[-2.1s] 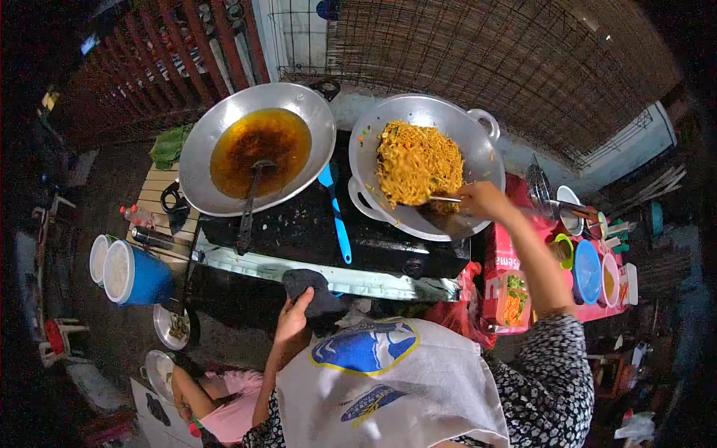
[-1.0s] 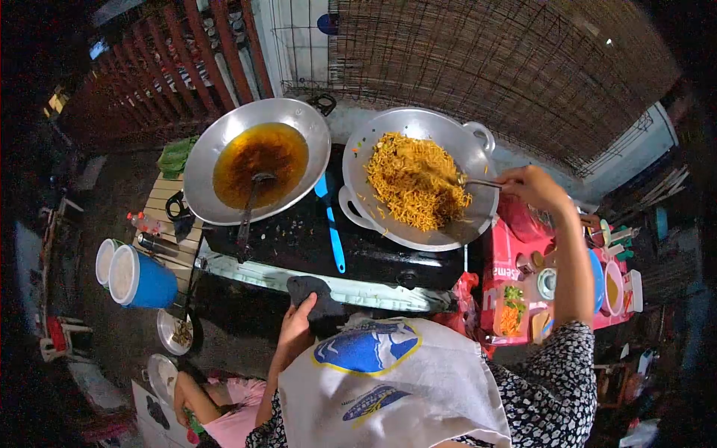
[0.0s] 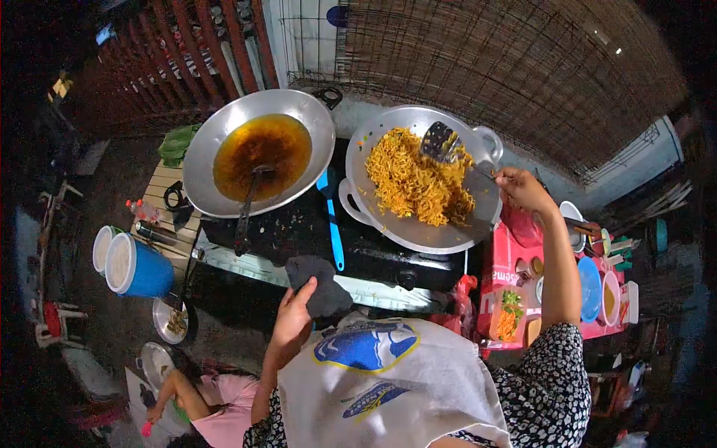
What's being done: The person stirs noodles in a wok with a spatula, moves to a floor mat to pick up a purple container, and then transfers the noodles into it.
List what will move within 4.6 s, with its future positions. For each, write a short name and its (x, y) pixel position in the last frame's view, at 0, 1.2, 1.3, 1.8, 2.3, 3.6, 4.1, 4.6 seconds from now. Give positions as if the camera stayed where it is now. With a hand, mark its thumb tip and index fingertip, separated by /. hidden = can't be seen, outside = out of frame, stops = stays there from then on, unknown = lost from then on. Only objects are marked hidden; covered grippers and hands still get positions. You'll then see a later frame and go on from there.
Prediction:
long metal slotted spatula: (476, 166) (479, 209) (479, 209) (479, 209) (479, 209) (479, 209) (456, 178) (488, 180)
dark gray cloth: (318, 286) (214, 383) (190, 408) (266, 417) (298, 439) (280, 427) (246, 380) (294, 302)
left hand: (311, 280)/(316, 271) outside/(184, 443) (159, 408)/(183, 402) (256, 419)/(254, 407) (293, 439)/(289, 432) (287, 432)/(280, 422) (241, 379)/(238, 368) (292, 311)/(287, 278)
right hand: (496, 181)/(494, 183) (405, 287)/(417, 288) (400, 287)/(416, 285) (397, 284)/(413, 281) (397, 284)/(414, 277) (399, 286)/(414, 282) (454, 209)/(463, 203) (506, 198)/(501, 190)

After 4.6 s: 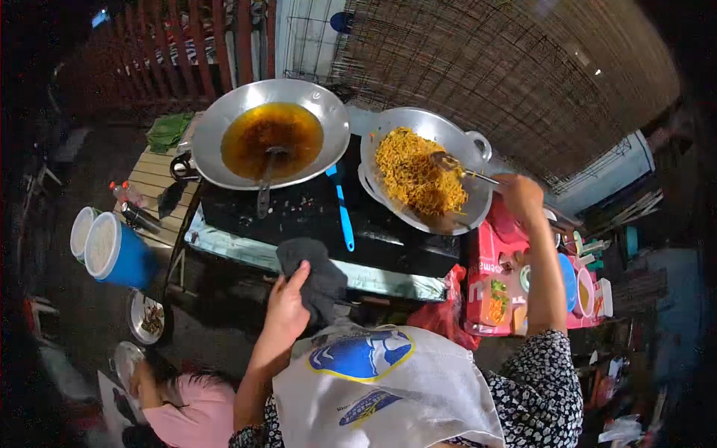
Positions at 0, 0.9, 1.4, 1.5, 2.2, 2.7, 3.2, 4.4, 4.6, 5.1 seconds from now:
long metal slotted spatula: (479, 176) (476, 153) (449, 151) (450, 151) (448, 143) (477, 146) (468, 136) (477, 154) (481, 143) (451, 179)
dark gray cloth: (315, 278) (366, 190) (368, 192) (367, 192) (367, 193) (368, 192) (367, 195) (366, 191) (366, 192) (348, 221)
left hand: (313, 287)/(308, 253) (369, 172)/(357, 171) (371, 179)/(354, 176) (370, 180)/(353, 177) (371, 179)/(354, 177) (373, 180)/(357, 176) (371, 180)/(354, 180) (370, 179)/(350, 181) (371, 178)/(352, 179) (344, 209)/(324, 215)
right hand: (501, 185)/(496, 180) (491, 150)/(491, 146) (443, 154)/(441, 152) (451, 151)/(449, 149) (445, 146)/(443, 143) (477, 144)/(478, 141) (475, 141)/(474, 138) (482, 156)/(482, 153) (491, 146)/(488, 141) (470, 201)/(465, 184)

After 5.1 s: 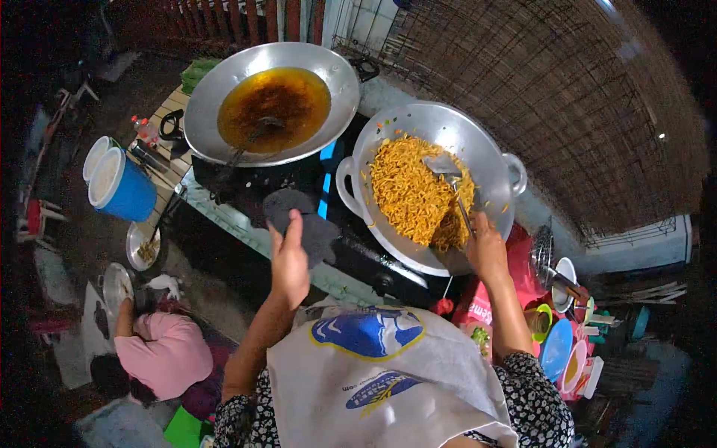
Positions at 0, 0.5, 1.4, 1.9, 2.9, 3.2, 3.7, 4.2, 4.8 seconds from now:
long metal slotted spatula: (460, 204) (447, 236) (447, 236) (447, 236) (423, 190) (420, 192) (418, 218) (410, 220) (415, 237)
blue silicone spatula: (326, 181) (326, 181) (357, 290) (473, 265) (469, 220) (438, 220) (456, 231) (478, 234) (449, 230)
dark gray cloth: (303, 226) (210, 287) (214, 317) (357, 328) (379, 303) (371, 300) (356, 308) (345, 309) (344, 318)
left hand: (292, 213)/(284, 209) (207, 311)/(190, 275) (211, 317)/(214, 295) (398, 309)/(398, 300) (390, 275)/(392, 264) (386, 274)/(386, 260) (374, 286)/(375, 275) (358, 292)/(359, 278) (360, 304)/(363, 290)
right hand: (476, 240)/(476, 216) (356, 258)/(358, 251) (385, 385)/(386, 349) (452, 320)/(452, 325) (477, 285)/(482, 270) (470, 294)/(481, 274) (484, 299)/(493, 279) (490, 297)/(501, 278) (473, 298)/(483, 280)

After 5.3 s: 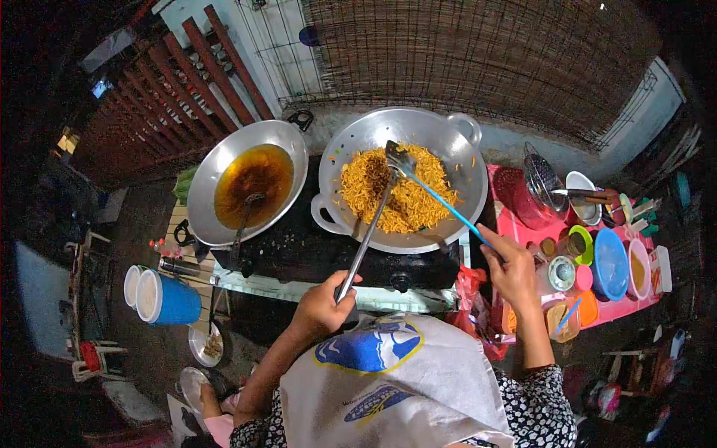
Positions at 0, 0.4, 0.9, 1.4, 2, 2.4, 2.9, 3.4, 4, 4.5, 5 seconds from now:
long metal slotted spatula: (375, 218) (371, 217) (358, 218) (331, 210) (319, 196) (306, 196) (310, 197) (302, 203) (303, 208) (308, 212) (348, 226)
blue silicone spatula: (441, 202) (430, 193) (445, 172) (490, 176) (438, 141) (375, 146) (413, 164) (410, 206) (408, 227) (376, 228) (422, 180)
dark gray cloth: (347, 314) (340, 318) (328, 320) (318, 319) (305, 318) (298, 329) (296, 318) (290, 317) (299, 313) (304, 309) (279, 280)
left hand: (354, 296)/(355, 283) (346, 295)/(349, 280) (331, 299)/(336, 283) (316, 298)/(318, 281) (305, 292)/(306, 273) (297, 295)/(298, 277) (298, 290)/(300, 272) (294, 287)/(295, 267) (300, 286)/(303, 270) (301, 286)/(307, 274) (316, 286)/(314, 266)
right hand: (488, 249)/(483, 227) (469, 240)/(467, 218) (470, 212)/(470, 194) (513, 211)/(512, 197) (471, 161)/(469, 151) (417, 130)/(410, 124) (462, 156)/(453, 150) (456, 219)/(449, 207) (445, 270)/(437, 252) (439, 263)/(424, 240) (464, 238)/(458, 214)

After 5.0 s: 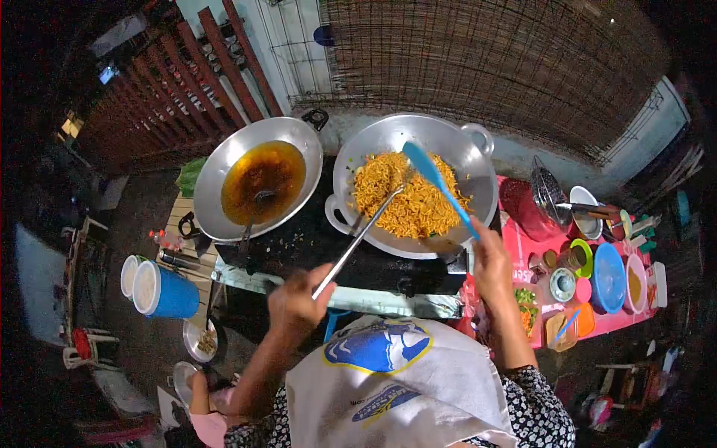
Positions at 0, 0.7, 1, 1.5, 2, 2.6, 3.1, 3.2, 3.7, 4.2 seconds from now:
long metal slotted spatula: (366, 228) (355, 225) (356, 228) (350, 221) (337, 213) (337, 220) (346, 219) (347, 216) (343, 215) (323, 214)
blue silicone spatula: (441, 188) (433, 202) (432, 203) (436, 187) (426, 208) (428, 201) (431, 192) (417, 205) (456, 188) (504, 204)
dark gray cloth: (294, 280) (232, 271) (228, 272) (222, 264) (217, 261) (218, 263) (220, 255) (220, 256) (223, 262) (257, 309)
left hand: (331, 288)/(330, 268) (288, 268)/(312, 243) (283, 271)/(306, 246) (275, 271)/(298, 244) (269, 266)/(286, 241) (269, 266)/(289, 240) (276, 261)/(297, 238) (275, 261)/(296, 237) (272, 264)/(291, 241) (272, 291)/(269, 267)
right hand: (478, 247)/(475, 223) (487, 231)/(479, 214) (494, 229)/(482, 214) (488, 228)/(478, 209) (479, 247)/(470, 226) (484, 243)/(473, 222) (489, 237)/(476, 215) (485, 243)/(473, 219) (496, 232)/(486, 212) (532, 216)/(526, 205)

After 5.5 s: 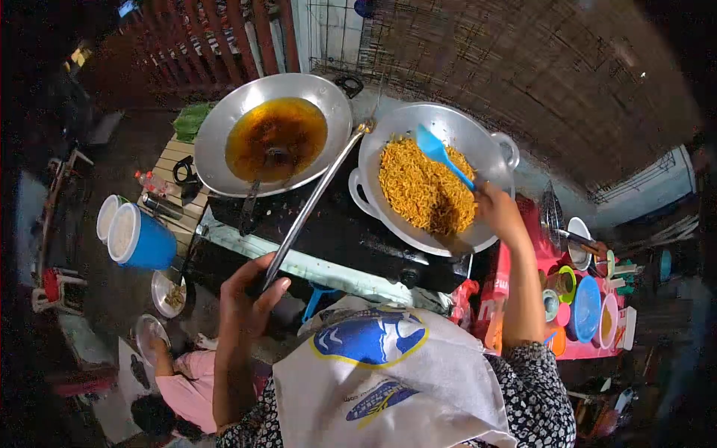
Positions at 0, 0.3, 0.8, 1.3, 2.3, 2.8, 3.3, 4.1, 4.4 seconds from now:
long metal slotted spatula: (323, 185) (352, 211) (415, 219) (409, 240) (403, 248) stops
blue silicone spatula: (448, 162) (463, 196) (499, 184) (475, 180) (193, 338) (269, 333) (325, 226) (312, 258) (312, 258)
dark gray cloth: (280, 314) (314, 314) (390, 290) (340, 343) outside outside (199, 438) (253, 366) (258, 384)
left hand: (287, 285)/(278, 258) (323, 286)/(321, 267) (403, 266)/(403, 265) (388, 278)/(394, 286) outside outside (191, 437)/(167, 426) (246, 381)/(233, 362) (242, 369)/(245, 350)
right hand: (483, 201)/(478, 188) (489, 233)/(487, 225) (502, 233)/(498, 225) (486, 222)/(490, 203) (300, 364)/(292, 340) (325, 348)/(322, 324) (345, 242)/(354, 217) (261, 371)/(257, 361) (264, 398)/(262, 387)

